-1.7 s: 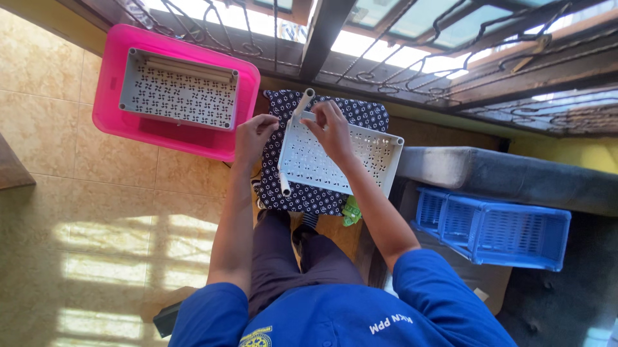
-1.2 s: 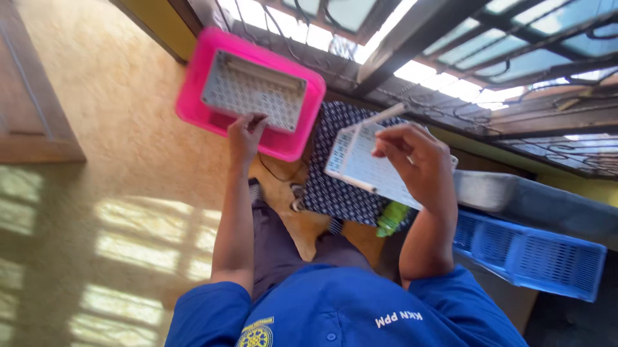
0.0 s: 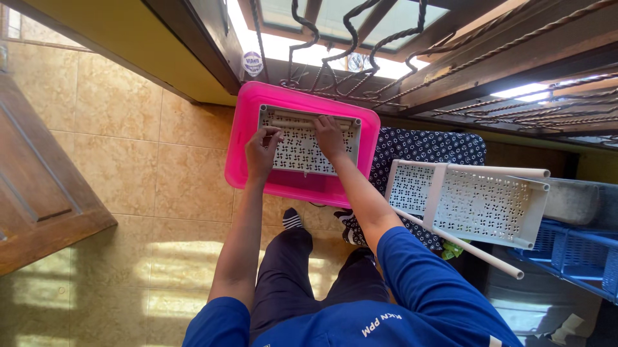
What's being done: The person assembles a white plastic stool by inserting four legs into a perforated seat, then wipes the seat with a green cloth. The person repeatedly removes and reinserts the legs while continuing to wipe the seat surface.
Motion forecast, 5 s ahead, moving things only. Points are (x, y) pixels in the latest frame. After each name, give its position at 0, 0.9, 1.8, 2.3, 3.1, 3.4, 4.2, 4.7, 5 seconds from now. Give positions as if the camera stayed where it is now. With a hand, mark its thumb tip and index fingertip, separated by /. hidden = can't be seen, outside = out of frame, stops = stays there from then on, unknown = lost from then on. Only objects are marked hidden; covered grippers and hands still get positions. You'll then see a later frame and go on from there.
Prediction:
white plastic tube leg: (301, 123) (433, 137) (455, 175) (544, 183) outside outside outside outside outside
left hand: (278, 133)/(278, 130) (386, 146)/(387, 141) (443, 182)/(440, 177) (512, 170)/(515, 166) outside (595, 139)/(592, 139) (508, 171)/(511, 172) (521, 164)/(524, 162) (546, 166)/(545, 161)
right hand: (315, 127)/(313, 122) (428, 150)/(436, 145) (482, 202)/(492, 193) (593, 219)/(613, 208) outside outside outside outside outside

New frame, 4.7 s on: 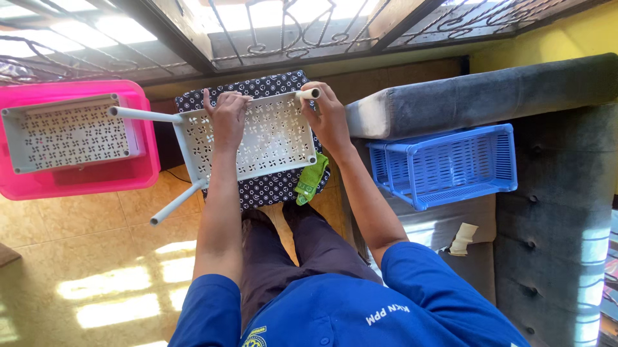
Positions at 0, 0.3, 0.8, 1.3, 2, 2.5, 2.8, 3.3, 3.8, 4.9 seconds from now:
white plastic tube leg: (307, 93) (309, 88) (307, 85) (307, 86) (289, 83) stops
white plastic tube leg: hidden hidden hidden hidden hidden hidden hidden hidden (34, 121) (70, 126)
left hand: (249, 102)/(252, 100) (263, 99)/(261, 94) (260, 96)/(260, 96) (260, 100)/(259, 99) (92, 149)/(88, 144) outside outside outside outside outside
right hand: (303, 101)/(305, 91) (303, 98)/(305, 86) (303, 95)/(306, 84) (304, 97)/(309, 92) (154, 145)/(153, 136) outside (3, 142)/outside (56, 120)/(51, 113) (63, 122)/(58, 114) (53, 122)/(62, 126)

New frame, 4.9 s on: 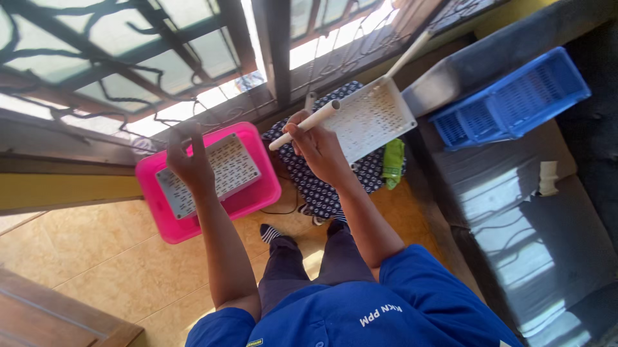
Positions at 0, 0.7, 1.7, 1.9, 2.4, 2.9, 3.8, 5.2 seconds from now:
white plastic tube leg: (304, 125) (425, 100) (439, 136) (435, 141) (435, 143) (433, 142) (410, 128) (410, 128)
left hand: (195, 126)/(197, 127) (359, 93)/(356, 95) (392, 161)/(397, 157) (391, 164)/(396, 160) (391, 165)/(396, 161) (393, 164)/(394, 161) (337, 174)/(334, 172) (145, 194)/(143, 196)
right hand: (290, 127)/(286, 133) (421, 106)/(424, 104) (440, 139)/(442, 137) (438, 144)/(440, 142) (435, 146)/(438, 144) (432, 146)/(437, 144) (351, 167)/(354, 153) (220, 155)/(222, 147)

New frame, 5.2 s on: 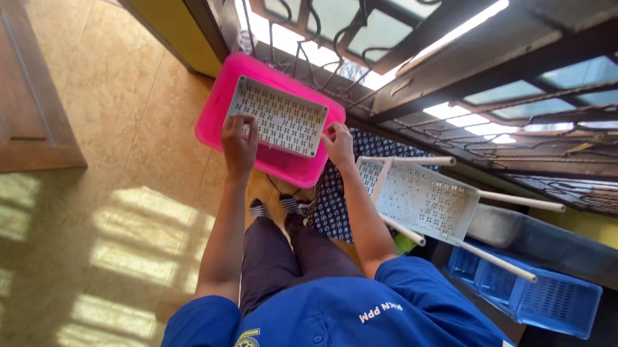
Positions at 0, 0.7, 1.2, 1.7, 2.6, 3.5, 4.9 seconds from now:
white perforated tray without legs: (278, 117) (273, 118) (272, 113) (299, 124) (376, 188) (477, 246) (403, 262)
left hand: (254, 119)/(251, 119) (241, 113)/(223, 92) (239, 107)/(218, 89) (249, 107)/(243, 95) (319, 165)/(321, 144) (408, 264)/(402, 228) (386, 267)/(382, 253)
right hand: (321, 132)/(330, 128) (308, 122)/(318, 111) (316, 121)/(324, 114) (357, 137)/(361, 136) (470, 205)/(475, 194) (568, 303)/(581, 295) (490, 305)/(487, 300)

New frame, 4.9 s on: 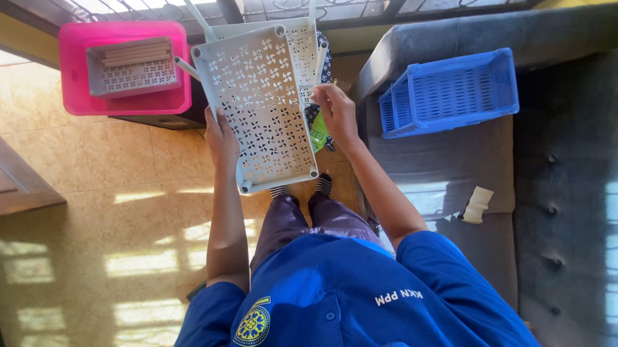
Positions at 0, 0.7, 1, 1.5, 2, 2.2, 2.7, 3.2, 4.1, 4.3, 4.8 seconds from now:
white perforated tray without legs: (256, 110) (246, 90) (231, 86) (244, 106) (276, 122) (284, 123) (292, 122) (264, 93) (291, 124) (311, 139) (291, 111)
green cloth: (320, 133) (325, 120) (328, 118) (334, 114) (294, 56) (309, 56) (291, 62) (282, 134) (293, 103) (310, 84) (291, 124)
left hand: (220, 112)/(218, 104) (204, 84)/(209, 82) (186, 81)/(193, 76) (199, 94)/(207, 91) (233, 109)/(235, 106) (238, 109)/(242, 104) (246, 109)/(247, 95) (212, 96)/(217, 81) (241, 111)/(250, 105) (260, 120)/(265, 110) (243, 102)/(253, 100)
right hand: (318, 93)/(316, 91) (317, 100)/(323, 95) (313, 111)/(326, 91) (334, 106)/(342, 87) (295, 90)/(293, 60) (290, 92)/(290, 59) (281, 89)/(262, 58) (299, 158)/(264, 151) (295, 134)/(273, 117) (290, 113)/(267, 86) (294, 151)/(273, 139)

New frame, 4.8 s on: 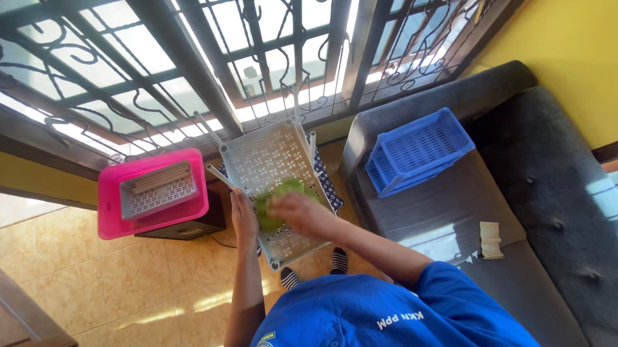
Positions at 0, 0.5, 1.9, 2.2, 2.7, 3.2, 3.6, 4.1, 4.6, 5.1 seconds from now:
white perforated tray without legs: (278, 191) (290, 189) (286, 185) (298, 192) (287, 190) (294, 194) (292, 198) (261, 184) (294, 197) (269, 181)
green cloth: (280, 203) (289, 186) (296, 185) (282, 169) (291, 169) (280, 170) (282, 150) (289, 206) (283, 157) (289, 201)
left hand: (238, 192)/(245, 190) (249, 185)/(249, 180) (246, 184)/(249, 178) (259, 190)/(260, 181) (246, 188)/(242, 180) (256, 190)/(256, 181) (254, 192)/(255, 185) (223, 188)/(228, 184) (255, 185)/(256, 181) (229, 186)/(234, 183)
right hand: (287, 218)/(268, 211) (289, 208)/(267, 195) (306, 204)/(284, 197) (276, 188)/(260, 171) (299, 190)/(274, 172) (281, 185)/(264, 180) (296, 160)/(277, 142) (304, 219)/(279, 206) (296, 171)/(272, 154) (303, 219)/(287, 193)

